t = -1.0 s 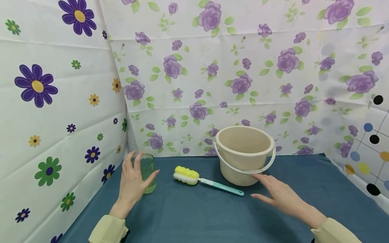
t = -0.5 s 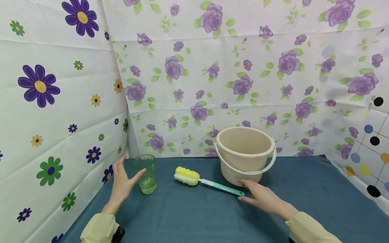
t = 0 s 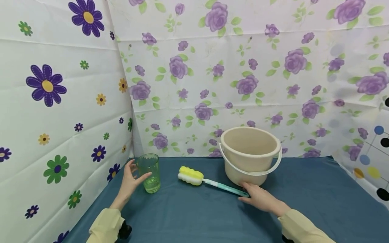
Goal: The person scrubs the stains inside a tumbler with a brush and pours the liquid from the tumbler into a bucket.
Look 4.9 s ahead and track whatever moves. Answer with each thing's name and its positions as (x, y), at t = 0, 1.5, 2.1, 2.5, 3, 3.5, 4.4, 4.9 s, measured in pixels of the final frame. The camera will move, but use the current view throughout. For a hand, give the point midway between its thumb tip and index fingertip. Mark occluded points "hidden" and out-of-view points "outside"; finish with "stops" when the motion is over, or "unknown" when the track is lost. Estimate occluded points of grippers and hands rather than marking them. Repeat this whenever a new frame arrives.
green translucent tumbler: (150, 173) (150, 173) (151, 173) (150, 173) (150, 174) (153, 176) (166, 183) (175, 185)
yellow sponge brush with teal handle: (212, 183) (212, 183) (211, 181) (209, 180) (210, 179) (219, 177) (238, 182) (246, 181)
left hand: (140, 164) (145, 166) (145, 166) (145, 166) (145, 165) (149, 167) (163, 172) (172, 175)
right hand: (234, 189) (236, 193) (227, 188) (224, 184) (224, 182) (235, 180) (260, 179) (269, 178)

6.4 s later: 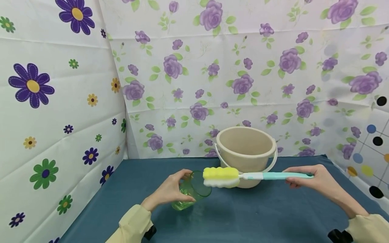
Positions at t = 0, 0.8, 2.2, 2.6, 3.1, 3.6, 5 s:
green translucent tumbler: (191, 190) (196, 194) stops
yellow sponge brush with teal handle: (255, 176) (240, 186) (232, 189) (230, 192) (231, 189) (232, 190) (228, 190)
left hand: (193, 184) (203, 190) (208, 192) stops
right hand: (283, 173) (266, 180) (254, 184) (253, 187) (252, 185) (254, 185) (251, 186)

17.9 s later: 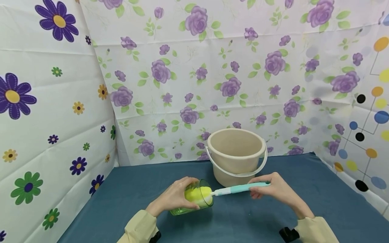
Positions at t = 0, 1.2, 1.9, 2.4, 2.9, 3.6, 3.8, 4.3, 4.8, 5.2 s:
yellow sponge brush with teal handle: (224, 191) (228, 188) (228, 191) (226, 191) (227, 193) (220, 193) (216, 195) (216, 194) (217, 192) (220, 193)
right hand: (246, 185) (251, 182) (250, 186) (248, 184) (248, 185) (240, 188) (237, 189) (236, 189) (238, 187) (241, 188)

